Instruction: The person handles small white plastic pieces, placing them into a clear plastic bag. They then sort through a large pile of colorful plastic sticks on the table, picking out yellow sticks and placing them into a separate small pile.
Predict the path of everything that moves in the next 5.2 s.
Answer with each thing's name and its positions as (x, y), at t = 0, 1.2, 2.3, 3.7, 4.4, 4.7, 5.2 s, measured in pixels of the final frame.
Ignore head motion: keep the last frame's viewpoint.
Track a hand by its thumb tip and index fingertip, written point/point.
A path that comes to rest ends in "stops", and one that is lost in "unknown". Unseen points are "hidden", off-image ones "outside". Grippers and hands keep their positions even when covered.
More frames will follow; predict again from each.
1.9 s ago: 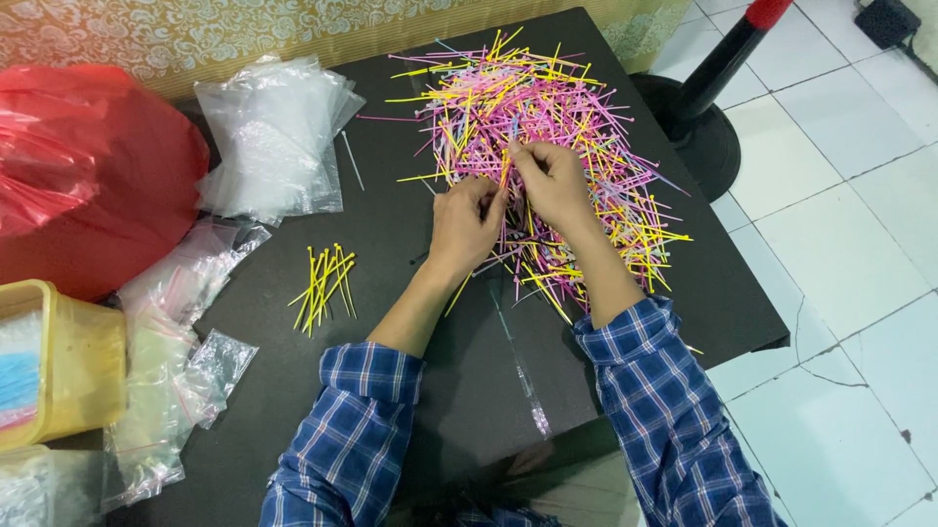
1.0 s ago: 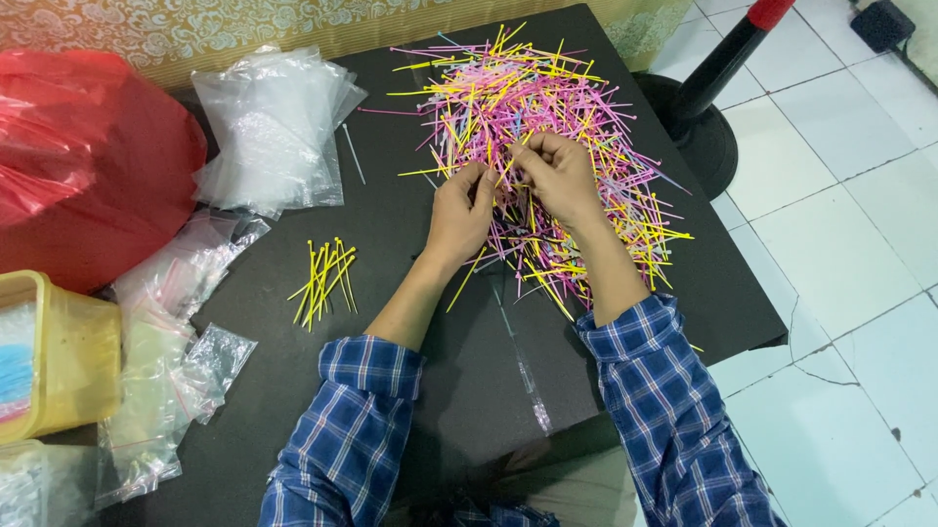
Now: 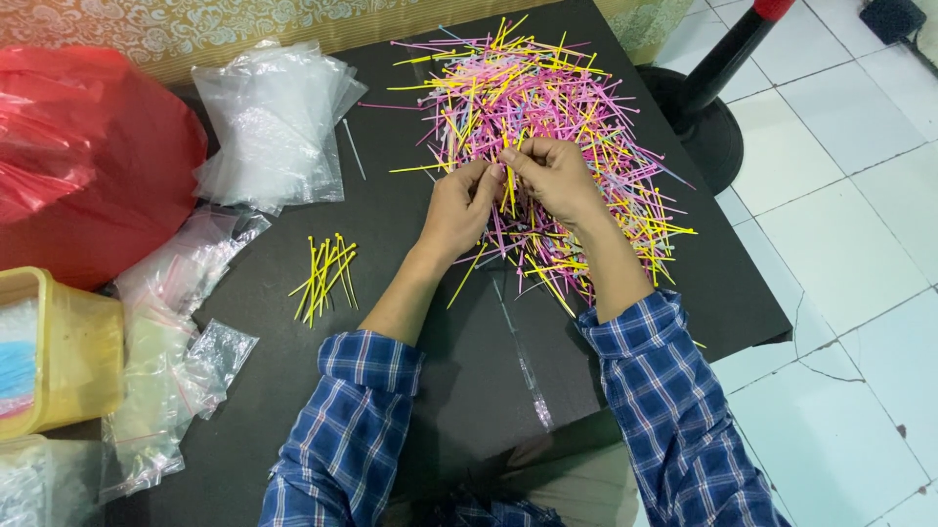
bunch of yellow plastic sticks: (510, 176) (513, 164) (514, 156) (507, 156) (474, 168) (477, 164) (488, 150)
left hand: (492, 167)/(507, 187) (511, 190)/(506, 190) (498, 175)/(505, 190) (476, 160)/(478, 198) (458, 152)/(458, 188) (464, 159)/(479, 176) (477, 153)/(482, 156)
right hand: (506, 149)/(510, 167) (518, 137)/(520, 153) (522, 130)/(526, 150) (531, 126)/(531, 142) (490, 176)/(490, 178) (493, 171)/(487, 170) (505, 155)/(495, 153)

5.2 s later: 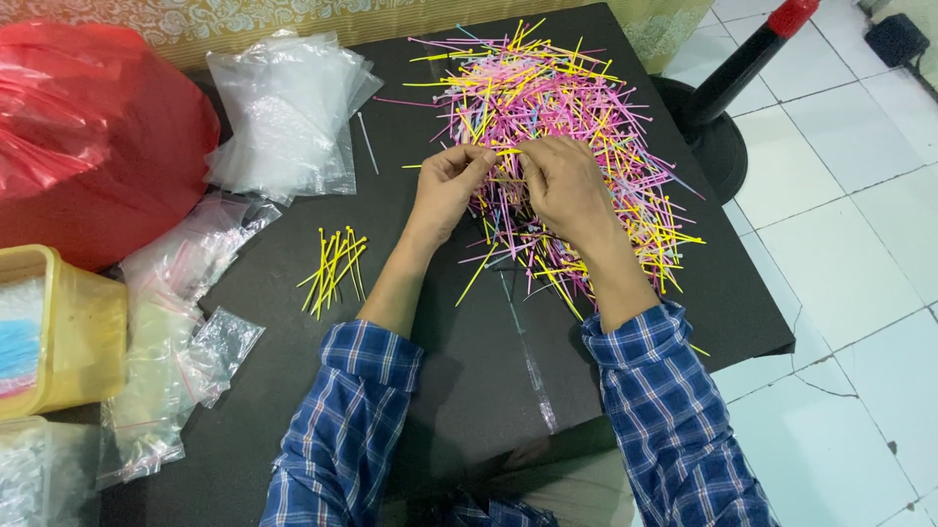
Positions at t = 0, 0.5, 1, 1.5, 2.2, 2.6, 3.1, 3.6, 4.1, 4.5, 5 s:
bunch of yellow plastic sticks: (504, 152) (507, 141) (488, 115) (525, 127) (484, 155) (394, 223) (333, 257) hidden hidden hidden hidden
left hand: (493, 154)/(497, 157) (482, 146)/(488, 152) (463, 139)/(469, 144) (514, 177)/(518, 180) (478, 159)/(488, 123) (361, 213)/(353, 189) (331, 293)/(319, 287) (463, 293)/(445, 278) (461, 262)/(457, 265) (481, 199)/(483, 193) (473, 196)/(482, 194)
right hand: (521, 158)/(511, 156) (536, 148)/(520, 154) (571, 130)/(556, 134) (526, 147)/(503, 156) (496, 165)/(486, 185) (404, 239)/(409, 244) (343, 293)/(340, 264) (468, 206)/(490, 213) (495, 227)/(504, 235) (519, 204)/(511, 208) (492, 163)/(487, 156)

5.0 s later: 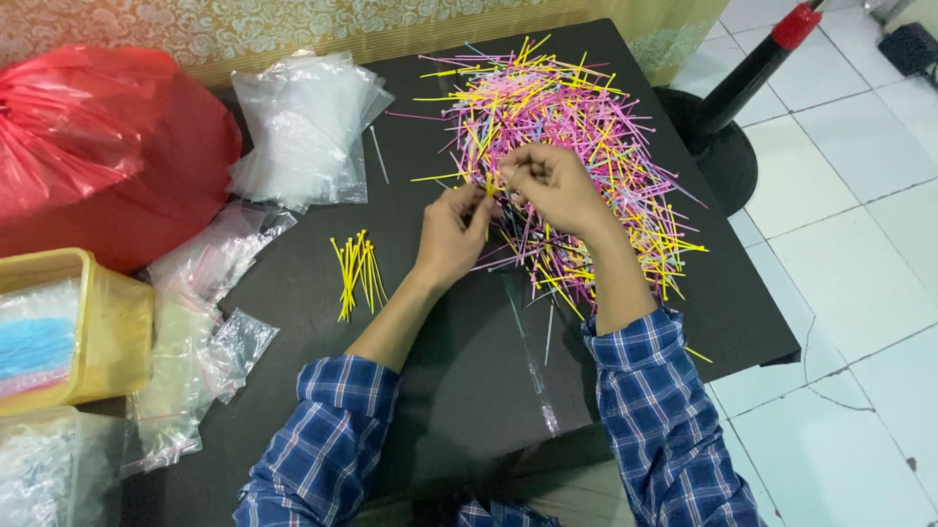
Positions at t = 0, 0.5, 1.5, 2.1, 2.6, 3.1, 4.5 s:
bunch of yellow plastic sticks: (491, 187) (474, 192) (476, 184) (443, 172) stops
left hand: (487, 203)/(496, 201) (464, 210)/(456, 162) (467, 193)/(475, 183) (443, 187)/(456, 182) (441, 190)/(454, 186) (439, 188)/(454, 185) (446, 179)/(456, 171)
right hand: (506, 171)/(501, 164) (488, 213)/(497, 202) (490, 187)/(484, 175) (475, 198)/(462, 185) (486, 202)/(488, 195) (494, 196)/(502, 179) (456, 205)/(455, 198)

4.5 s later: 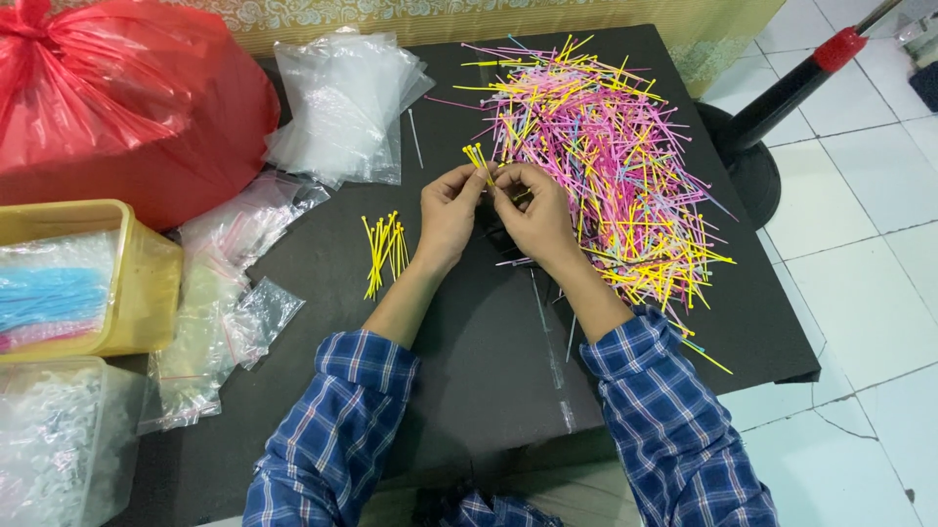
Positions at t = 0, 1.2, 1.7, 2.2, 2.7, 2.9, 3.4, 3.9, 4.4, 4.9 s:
bunch of yellow plastic sticks: (481, 165) (484, 176) (476, 166) (468, 179) (398, 193) (390, 225) hidden hidden hidden hidden
left hand: (485, 168)/(495, 161) (479, 171)/(491, 170) (479, 170)/(490, 167) (464, 170)/(478, 169) (391, 216)/(391, 220) (377, 246)/(371, 246) (460, 196)/(451, 190) (489, 172)/(484, 164) (501, 174)/(496, 166) (525, 161)/(531, 162)
right hand: (493, 194)/(493, 187) (495, 182)/(495, 180) (498, 183)/(494, 179) (503, 189)/(495, 182) (550, 188)/(549, 183) (556, 190)/(555, 186) (522, 180)/(522, 168) (517, 175)/(522, 173) (541, 159)/(544, 154) (530, 154)/(530, 149)

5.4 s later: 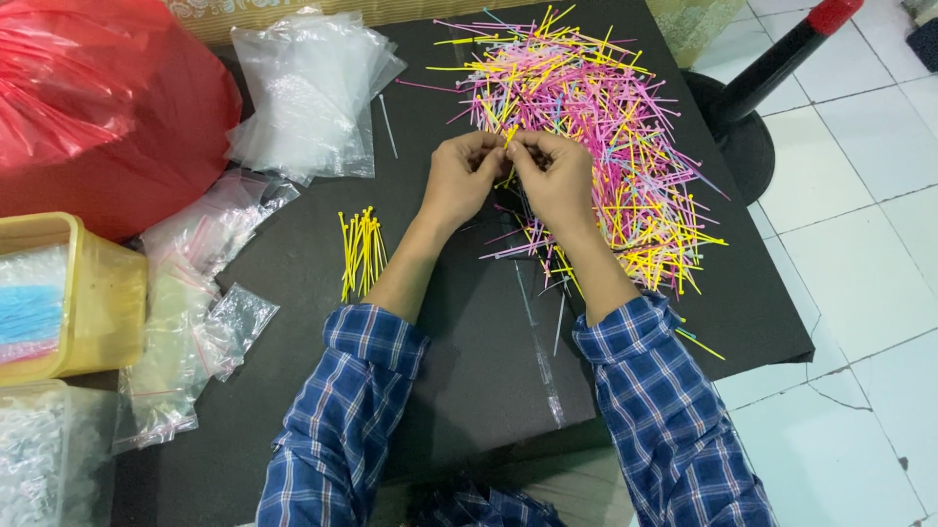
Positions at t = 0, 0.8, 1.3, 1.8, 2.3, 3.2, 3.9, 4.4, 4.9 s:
bunch of yellow plastic sticks: (509, 139) (490, 131) (486, 135) (505, 142) (515, 161) (508, 187) (438, 205) (372, 251) hidden
left hand: (502, 151)/(511, 144) (479, 148)/(490, 143) (477, 146)/(486, 140) (492, 143)/(504, 141) (510, 144)/(524, 140) (518, 161)/(526, 154) (414, 185)/(412, 175) (354, 273)/(343, 252) (360, 268)/(346, 241)
right hand: (510, 143)/(505, 139) (511, 176)/(501, 177) (500, 173)/(495, 171) (514, 130)/(512, 137) (529, 131)/(520, 139) (514, 130)/(504, 117) (439, 208)/(438, 217) (393, 252)/(394, 253) (407, 229)/(394, 217)

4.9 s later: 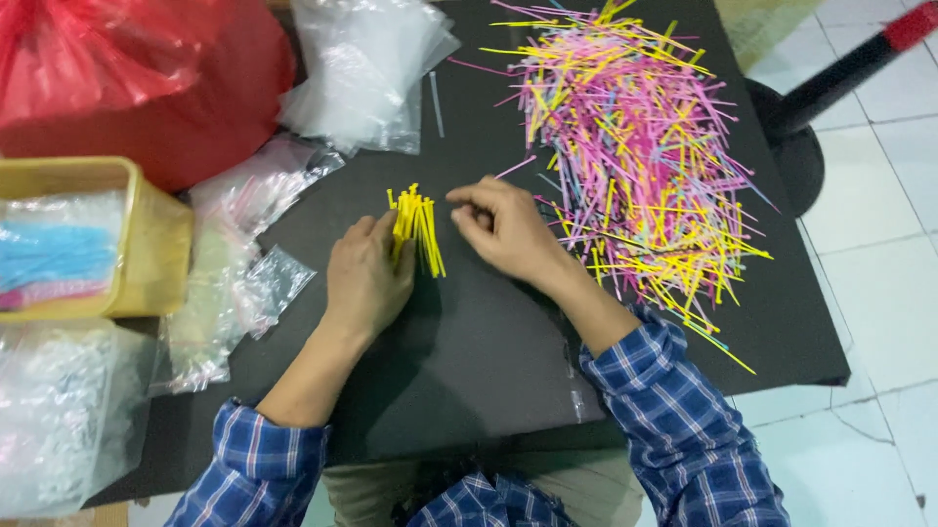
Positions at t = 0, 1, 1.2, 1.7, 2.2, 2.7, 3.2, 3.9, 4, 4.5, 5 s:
bunch of yellow plastic sticks: hidden hidden hidden hidden (608, 183) (608, 179) (595, 176) (590, 177) (590, 176) (603, 175) (590, 174)
left hand: (407, 246)/(395, 218) (609, 208)/(592, 213) (607, 195)/(598, 197) (604, 187)/(601, 187) (609, 179)/(609, 184) (606, 158)/(611, 162) (593, 149)/(602, 158) (591, 149)/(599, 157) (589, 150)/(598, 158) (594, 153)/(601, 158) (587, 146)/(594, 149)
right hand: (460, 212)/(447, 198) (626, 198)/(636, 200) (630, 195)/(632, 202) (645, 193)/(643, 194) (658, 189)/(654, 186) (655, 190)/(649, 196) (647, 166)/(648, 161) (626, 172)/(625, 164) (627, 170)/(627, 164) (616, 143)/(619, 132) (613, 150)/(614, 146)

